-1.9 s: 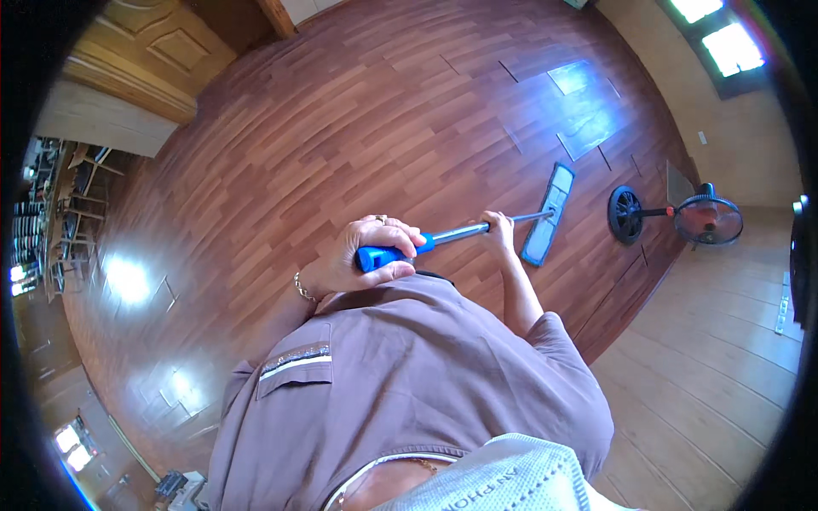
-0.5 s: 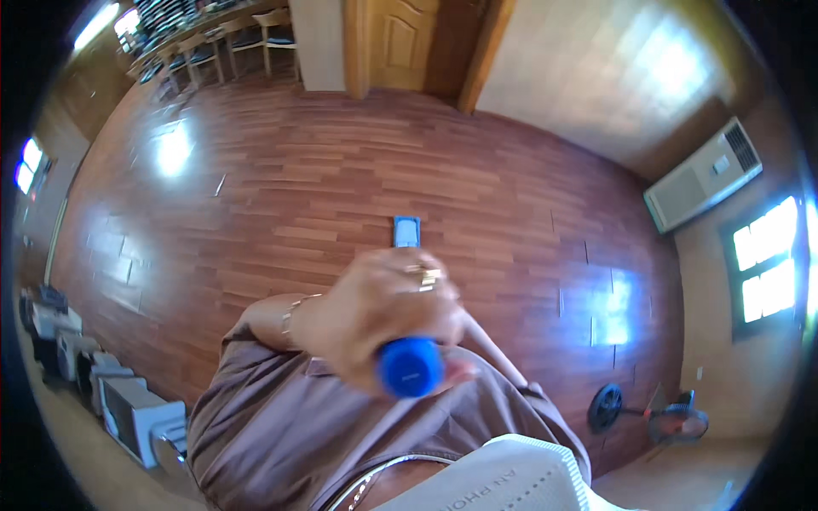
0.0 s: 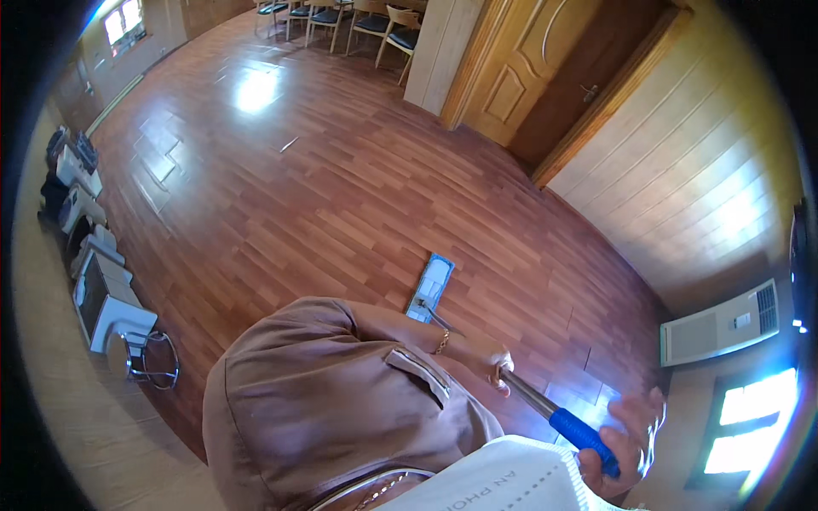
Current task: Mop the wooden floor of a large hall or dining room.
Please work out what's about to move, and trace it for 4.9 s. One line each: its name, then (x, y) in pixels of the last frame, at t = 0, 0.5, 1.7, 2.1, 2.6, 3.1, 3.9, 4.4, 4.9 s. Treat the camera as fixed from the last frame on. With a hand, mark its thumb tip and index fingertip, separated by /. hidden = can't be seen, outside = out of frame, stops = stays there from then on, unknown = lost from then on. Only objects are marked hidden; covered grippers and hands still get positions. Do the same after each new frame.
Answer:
blue flat mop with metal pole: (518, 383) (493, 373) (301, 274) (285, 296) (305, 303) (263, 329) (199, 383) (191, 291) (166, 296)
left hand: (500, 392)/(490, 374) (489, 385)/(484, 376) (305, 275)/(303, 272) (285, 300)/(282, 297) (310, 318)/(306, 311) (306, 353)/(299, 343) (272, 437)/(279, 423) (237, 325)/(233, 318) (200, 306)/(196, 303)
right hand: (584, 459)/(597, 439) (624, 460)/(627, 441) (329, 318)/(329, 305) (329, 337)/(323, 321) (355, 357)/(353, 335) (147, 430)/(218, 431) unknown

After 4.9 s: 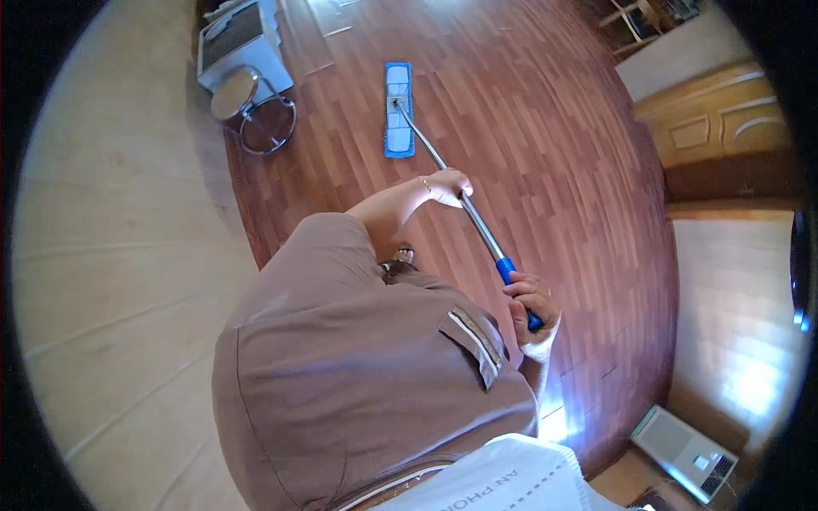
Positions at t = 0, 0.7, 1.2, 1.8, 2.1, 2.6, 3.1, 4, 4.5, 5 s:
blue flat mop with metal pole: (468, 207) (370, 264) (377, 299) (425, 359) (452, 373) (434, 365) (404, 322) (455, 300) (486, 290) (668, 167)
left hand: (461, 207)/(456, 198) (386, 254)/(381, 252) (374, 282)/(369, 275) (435, 314)/(426, 306) (460, 336)/(454, 324) (396, 391)/(414, 349) (370, 460)/(361, 443) (374, 366)/(386, 353) (446, 230)/(470, 225) unknown
right hand: (512, 303)/(513, 305) (450, 364)/(452, 342) (466, 380)/(468, 371) (478, 507)/(484, 488) (459, 494)/(445, 494) (414, 383)/(421, 368) (402, 275)/(410, 269) (449, 268)/(455, 276) (468, 266)/(466, 278) (568, 200)/(559, 214)

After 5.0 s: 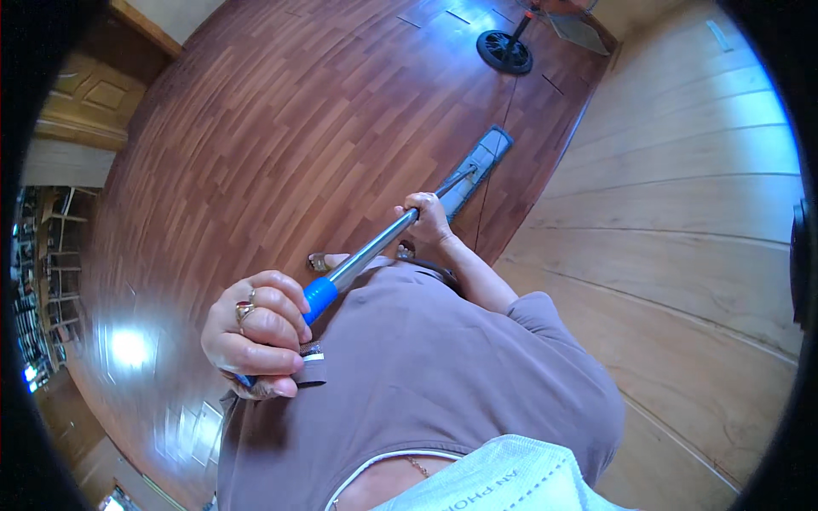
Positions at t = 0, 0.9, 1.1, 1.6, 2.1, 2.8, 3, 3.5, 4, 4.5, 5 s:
blue flat mop with metal pole: (401, 224) (488, 231) (491, 216) (437, 201) (351, 241) (349, 188) (366, 139) (424, 88) (443, 105) (440, 113) (400, 108)
left hand: (304, 399)/(298, 365) (483, 341)/(473, 329) (499, 281)/(496, 277) (468, 277)/(463, 276) (439, 315)/(419, 311) (437, 238)/(417, 232) (444, 185)/(425, 175) (446, 116)/(443, 111) (450, 102)/(441, 102) (454, 118)/(447, 116) (459, 129)/(453, 126)
right hand: (397, 212)/(411, 215) (460, 214)/(471, 217) (468, 202)/(475, 200) (413, 187)/(419, 182) (335, 236)/(337, 225) (332, 192)/(331, 190) (348, 152)/(345, 150) (407, 96)/(412, 92) (428, 113)/(435, 115) (422, 120)/(429, 122) (374, 126)/(377, 122)

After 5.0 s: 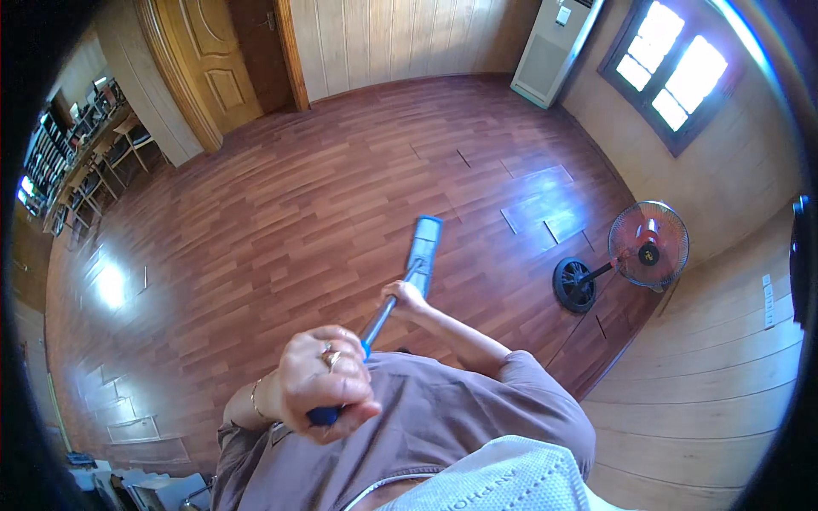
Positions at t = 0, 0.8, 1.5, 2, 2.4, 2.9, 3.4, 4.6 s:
blue flat mop with metal pole: (387, 307) (360, 282) (343, 310) (271, 352) (254, 413) (267, 463) (255, 460) (462, 254)
left hand: (382, 413)/(367, 404) (380, 295)/(370, 287) (369, 297)/(362, 302) (298, 336)/(297, 338) (280, 394)/(279, 399) (287, 451)/(286, 453) (275, 448)/(273, 448) (473, 273)/(466, 265)
right hand: (380, 307)/(387, 304) (443, 267)/(411, 210) (429, 308)/(436, 278) (274, 320)/(293, 297) (245, 381)/(245, 368) (255, 439)/(258, 436) (251, 451)/(252, 448) (603, 267)/(594, 256)

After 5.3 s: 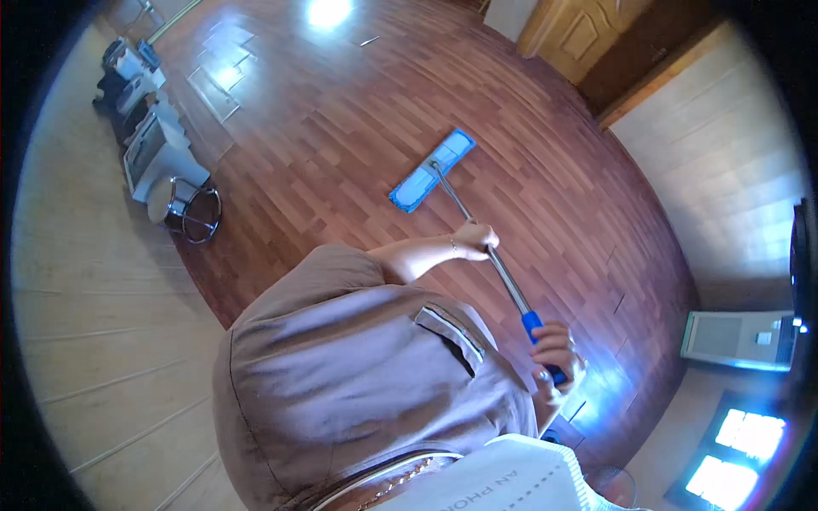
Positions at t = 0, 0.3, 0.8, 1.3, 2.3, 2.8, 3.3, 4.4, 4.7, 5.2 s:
blue flat mop with metal pole: (493, 255) (424, 199) (338, 187) (414, 197) (410, 173) (437, 185) (527, 236) (567, 349) (589, 323) (605, 257)
left hand: (487, 254)/(484, 252) (435, 206)/(422, 202) (352, 194)/(341, 198) (409, 222)/(404, 215) (272, 112)/(333, 63) (344, 111)/(356, 121) (507, 213)/(506, 202) (597, 322)/(605, 329) (611, 318)/(617, 320) (634, 272)/(636, 271)
right hand: (536, 375)/(539, 361) (462, 286)/(467, 265) (393, 217)/(395, 213) (518, 246)/(517, 231) (407, 195)/(411, 191) (433, 205)/(437, 200) (508, 245)/(513, 242) (533, 351)/(536, 355) (561, 325)/(568, 324) (576, 249)/(581, 254)

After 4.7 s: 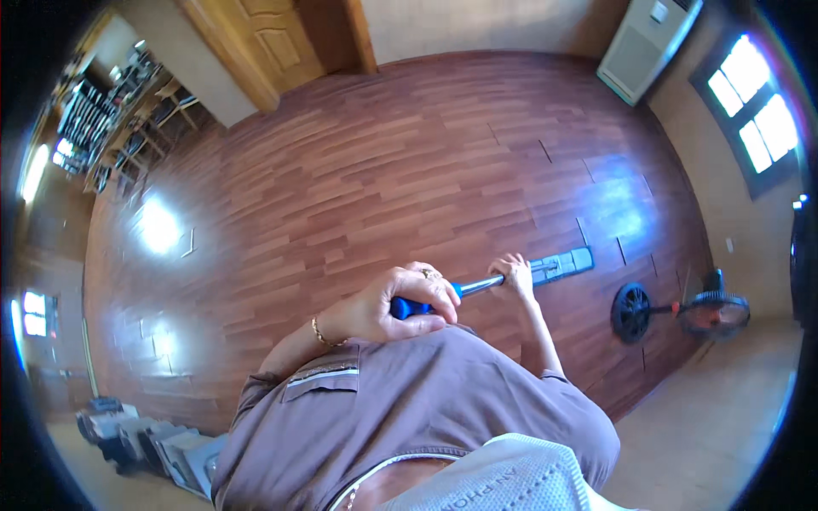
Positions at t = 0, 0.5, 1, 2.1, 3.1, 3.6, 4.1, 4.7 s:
blue flat mop with metal pole: (486, 284) (421, 230) (314, 262) (367, 252) (218, 345) (212, 361) (223, 307) (288, 207)
left hand: (441, 331)/(452, 322) (403, 270)/(402, 268) (378, 321)/(341, 317) (400, 258)/(390, 251) (247, 335)/(243, 337) (241, 350)/(242, 356) (267, 300)/(260, 300) (329, 212)/(325, 208)
right hand: (491, 281)/(494, 273) (420, 227)/(429, 223) (371, 237)/(363, 217) (470, 281)/(462, 258) (218, 359)/(212, 353) (192, 359)/(187, 354) (198, 337)/(199, 319) (274, 220)/(281, 207)

